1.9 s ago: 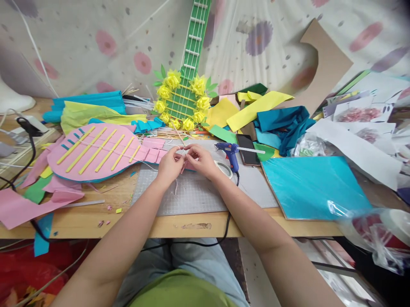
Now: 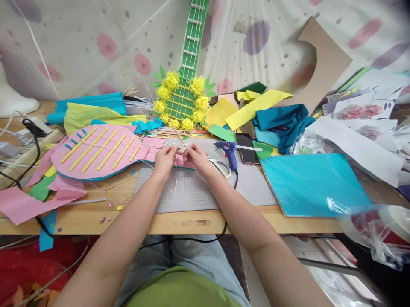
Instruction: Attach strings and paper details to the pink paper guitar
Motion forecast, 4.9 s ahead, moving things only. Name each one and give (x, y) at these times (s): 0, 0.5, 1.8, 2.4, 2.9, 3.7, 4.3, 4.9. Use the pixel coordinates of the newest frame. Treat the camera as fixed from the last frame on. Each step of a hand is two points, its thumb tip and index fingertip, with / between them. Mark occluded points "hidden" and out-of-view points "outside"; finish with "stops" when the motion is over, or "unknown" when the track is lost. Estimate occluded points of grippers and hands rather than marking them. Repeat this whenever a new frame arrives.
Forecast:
thin white string: (180, 151) (174, 152) (184, 159) (182, 157) (183, 154) (184, 159) stops
left hand: (178, 145)/(181, 149) (160, 138)/(158, 153) (186, 158)/(184, 160) (183, 159)/(180, 155) (180, 156)/(180, 150) (190, 163)/(175, 154) (187, 162)/(172, 154) (186, 162)/(173, 154)
right hand: (185, 146)/(190, 150) (196, 142)/(200, 146) (194, 148)/(196, 146) (195, 147)/(196, 146) (195, 147)/(197, 146) (187, 150)/(192, 151) (184, 158)/(191, 151) (181, 161)/(188, 153)

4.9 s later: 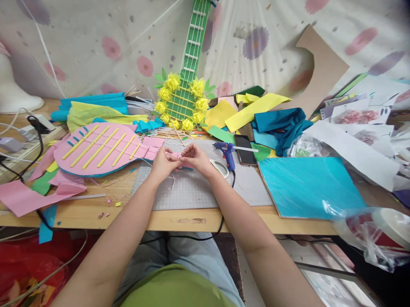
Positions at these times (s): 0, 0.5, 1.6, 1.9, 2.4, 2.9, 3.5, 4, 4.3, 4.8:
thin white string: (179, 159) (180, 156) (176, 155) (176, 156) (176, 156) (177, 155) (179, 158) (177, 159) (173, 157) (171, 157)
left hand: (185, 161)/(171, 153) (180, 155)/(181, 153) (175, 148)/(175, 154) (175, 149)/(175, 155) (174, 150)/(173, 154) (177, 148)/(175, 152) (182, 160)/(181, 154) (181, 159)/(181, 157) (174, 162)/(178, 160) (177, 156)/(175, 165)
right hand: (179, 160)/(186, 153) (186, 148)/(188, 152) (187, 150)/(186, 148) (182, 157)/(183, 156) (187, 154)/(189, 157) (187, 157)/(189, 160) (182, 159)/(184, 162) (180, 158)/(181, 161) (176, 161)/(178, 163) (172, 154)/(173, 156)

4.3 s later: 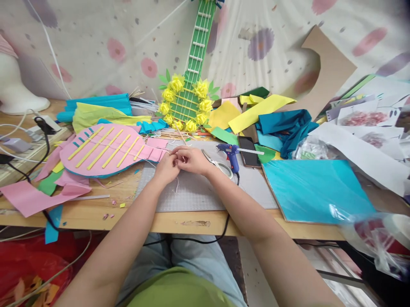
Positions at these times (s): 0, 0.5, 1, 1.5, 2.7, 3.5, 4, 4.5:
left hand: (178, 163)/(181, 162) (181, 157)/(179, 166) (175, 157)/(177, 156) (173, 153)/(173, 153) (172, 156)/(173, 155) (173, 156)/(174, 156) (174, 164)/(175, 165) (173, 162)/(173, 163)
right hand: (180, 162)/(182, 165) (176, 156)/(177, 157) (175, 149)/(176, 152) (175, 151)/(176, 153) (177, 153)/(177, 155) (179, 152)/(176, 151) (181, 147)/(178, 149) (178, 147)/(173, 139)

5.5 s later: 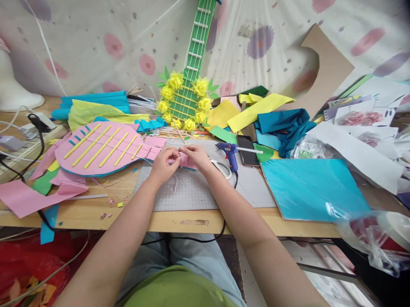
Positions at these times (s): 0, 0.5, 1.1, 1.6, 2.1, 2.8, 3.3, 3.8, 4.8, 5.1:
thin white string: (179, 155) (178, 156) (177, 154) (175, 152) (172, 149) (180, 153) (182, 154) (181, 156) stops
left hand: (179, 159)/(178, 160) (178, 157)/(178, 160) (173, 156)/(173, 158) (176, 158)/(174, 163) (171, 153)/(171, 157) (179, 152)/(178, 153) (181, 159)/(179, 153) (181, 153)/(181, 154) (182, 158)/(179, 160) (179, 162)/(180, 162)
right hand: (179, 148)/(179, 151) (177, 152)/(182, 156) (179, 145)/(181, 147) (173, 146)/(175, 147) (171, 144)/(173, 145) (189, 152)/(189, 150) (192, 153)/(189, 153) (190, 156)/(187, 156) (185, 157)/(184, 159) (180, 161)/(178, 162)

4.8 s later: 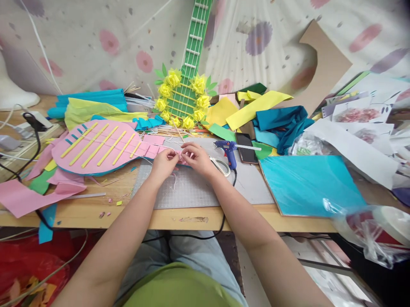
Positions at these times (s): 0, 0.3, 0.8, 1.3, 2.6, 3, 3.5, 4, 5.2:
thin white string: (179, 156) (176, 155) (170, 152) (166, 148) (165, 148) (166, 148) (167, 151) (169, 151) (172, 153)
left hand: (181, 156)/(178, 158) (177, 160)/(178, 161) (176, 157)/(173, 162) (168, 153)/(169, 154) (164, 150)/(165, 144) (165, 149)/(164, 146) (167, 150)/(168, 150) (170, 151)/(168, 154) (168, 149)/(171, 152)
right hand: (183, 155)/(182, 157) (179, 159)/(176, 160) (173, 155)/(172, 154) (171, 151)/(171, 151) (165, 146)/(169, 148) (165, 146)/(169, 148) (168, 149)/(170, 151) (174, 150)/(172, 149) (177, 152)/(175, 153)

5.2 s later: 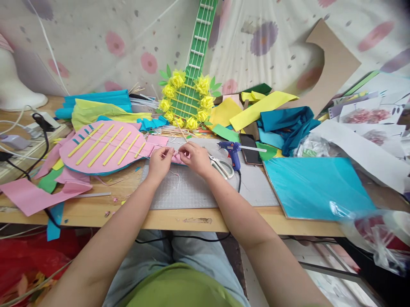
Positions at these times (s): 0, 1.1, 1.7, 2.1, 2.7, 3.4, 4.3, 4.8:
thin white string: (176, 153) (181, 154) (183, 158) (183, 158) (181, 160) (188, 155) (178, 158) (179, 157)
white-handled scissors: (219, 164) (219, 164) (219, 164) (219, 164) (219, 164) (219, 164) (216, 163) (207, 159)
left hand: (172, 149)/(175, 153) (174, 141)/(177, 147) (174, 142)/(176, 152) (175, 143)/(177, 153) (173, 141)/(170, 156) (192, 156)/(190, 152) (181, 153)/(180, 153) (182, 154)/(180, 154)
right hand: (181, 153)/(179, 154) (195, 159)/(194, 159) (187, 161)/(189, 160) (186, 156)/(188, 161) (188, 159)/(191, 164) (193, 155)/(194, 161) (214, 166)/(219, 164) (199, 168)/(207, 155)

